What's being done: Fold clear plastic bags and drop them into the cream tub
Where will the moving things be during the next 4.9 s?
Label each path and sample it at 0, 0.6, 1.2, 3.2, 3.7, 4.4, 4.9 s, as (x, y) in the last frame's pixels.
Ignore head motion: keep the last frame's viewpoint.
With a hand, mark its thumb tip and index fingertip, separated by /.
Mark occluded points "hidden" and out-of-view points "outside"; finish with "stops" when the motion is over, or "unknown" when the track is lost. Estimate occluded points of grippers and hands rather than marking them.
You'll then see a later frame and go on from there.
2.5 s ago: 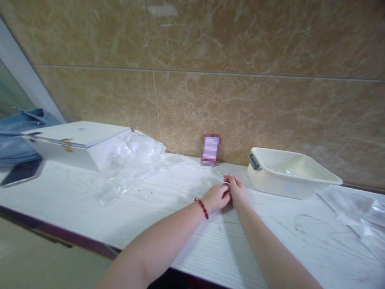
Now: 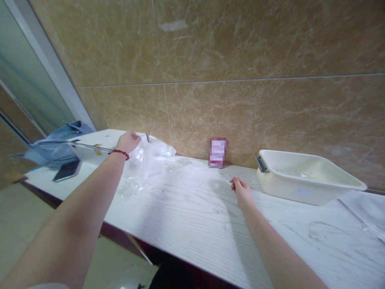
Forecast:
clear plastic bag: (138, 159) (151, 157) (172, 153) (226, 196) (218, 206) stops
right hand: (234, 177)/(231, 183) (234, 178)/(231, 183) (211, 190)/(211, 183) (223, 222)/(220, 219) (212, 239)/(213, 232) (230, 225)/(228, 212) (230, 226)/(229, 213)

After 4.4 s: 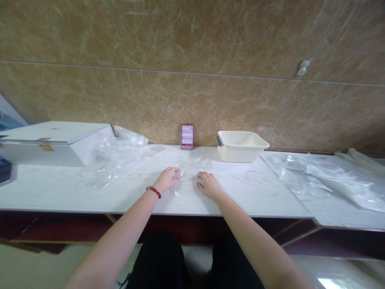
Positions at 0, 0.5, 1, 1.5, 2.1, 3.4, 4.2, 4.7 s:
left hand: (181, 178)/(181, 171) (181, 176)/(180, 174) (181, 174)/(181, 174) (188, 169)/(183, 162) (178, 165)/(176, 158) (190, 181)/(188, 169) (200, 190)/(198, 178) (200, 190)/(197, 177)
right hand: (198, 184)/(197, 176) (198, 184)/(198, 177) (198, 184)/(197, 177) (198, 184)/(198, 177) (199, 183)/(198, 177) (206, 177)/(210, 170) (204, 160)/(210, 154) (190, 158)/(194, 152)

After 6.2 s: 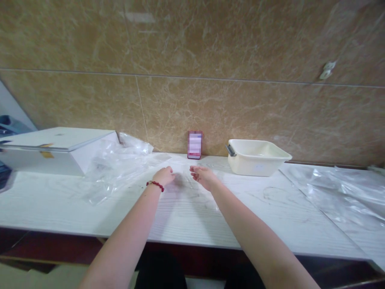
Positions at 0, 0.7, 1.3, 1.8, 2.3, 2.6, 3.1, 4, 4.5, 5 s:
left hand: (176, 175)/(173, 173) (178, 177)/(176, 176) (178, 175)/(177, 170) (179, 174)/(177, 168) (181, 185)/(183, 169) (180, 184)/(183, 172) (180, 178)/(181, 179) (179, 184)/(178, 183) (181, 184)/(182, 180) (181, 188)/(182, 180)
right hand: (194, 168)/(190, 168) (187, 186)/(187, 185) (186, 186)/(183, 183) (186, 187)/(182, 183) (189, 179)/(188, 171) (187, 181)/(186, 169) (191, 185)/(187, 185) (194, 185)/(187, 185) (192, 183)/(189, 184) (198, 179)/(197, 177)

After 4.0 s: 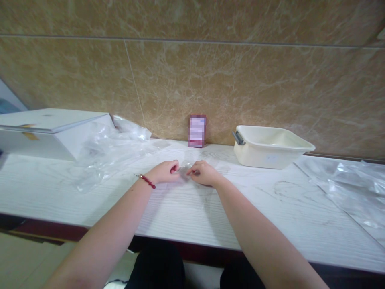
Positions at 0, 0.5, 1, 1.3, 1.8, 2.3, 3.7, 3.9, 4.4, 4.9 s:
clear plastic bag: (191, 175) (191, 176) (193, 174) (198, 174) (200, 174) (202, 175) (210, 177) (211, 179) stops
left hand: (177, 174)/(176, 172) (179, 173)/(181, 169) (179, 178)/(181, 169) (184, 182)/(184, 168) unknown
right hand: (193, 175)/(186, 175) (192, 172)/(189, 173) (199, 169)/(198, 166) (221, 159)/(218, 156) (224, 161)/(226, 159) (225, 158)/(224, 159) (215, 165)/(212, 159) (220, 165)/(216, 163) (216, 171)/(213, 167) (215, 175)/(212, 167)

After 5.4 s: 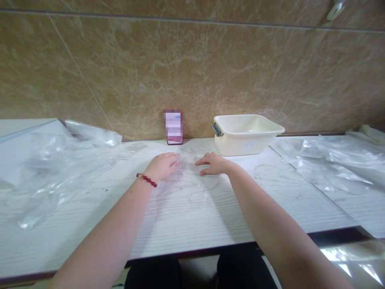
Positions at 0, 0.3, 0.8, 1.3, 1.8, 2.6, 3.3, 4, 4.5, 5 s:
left hand: (177, 163)/(179, 156) (162, 156)/(162, 152) (161, 155)/(162, 152) (169, 155)/(167, 153) (170, 155)/(169, 154) (175, 151)/(175, 154) (174, 150)/(176, 153) (173, 150)/(175, 152) (170, 154)/(172, 150) (168, 153)/(170, 150)
right hand: (200, 175)/(195, 165) (199, 165)/(197, 161) (176, 152)/(175, 153) (177, 150)/(175, 149) (174, 150)/(175, 152) (175, 144)/(173, 142) (171, 146)/(172, 148) (173, 140)/(172, 142) (182, 138)/(180, 138) (194, 177)/(189, 174)

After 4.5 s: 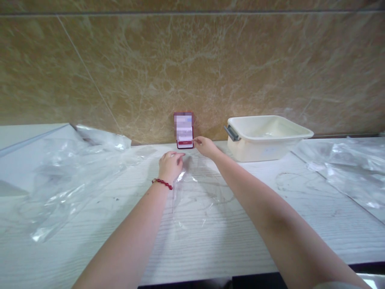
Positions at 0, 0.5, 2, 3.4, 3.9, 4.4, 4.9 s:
clear plastic bag: (196, 191) (199, 189) (197, 171) (195, 172) (197, 171) (198, 169) (201, 168)
left hand: (182, 160)/(184, 155) (180, 159)/(181, 155) (185, 159)/(179, 144) (178, 173)/(178, 167) (181, 167)/(182, 163) (182, 170)/(183, 164) (190, 168)/(188, 162)
right hand: (194, 143)/(192, 142) (213, 190)/(205, 186) (207, 150)/(209, 152) (214, 168)/(213, 157) (215, 165)/(213, 155) stops

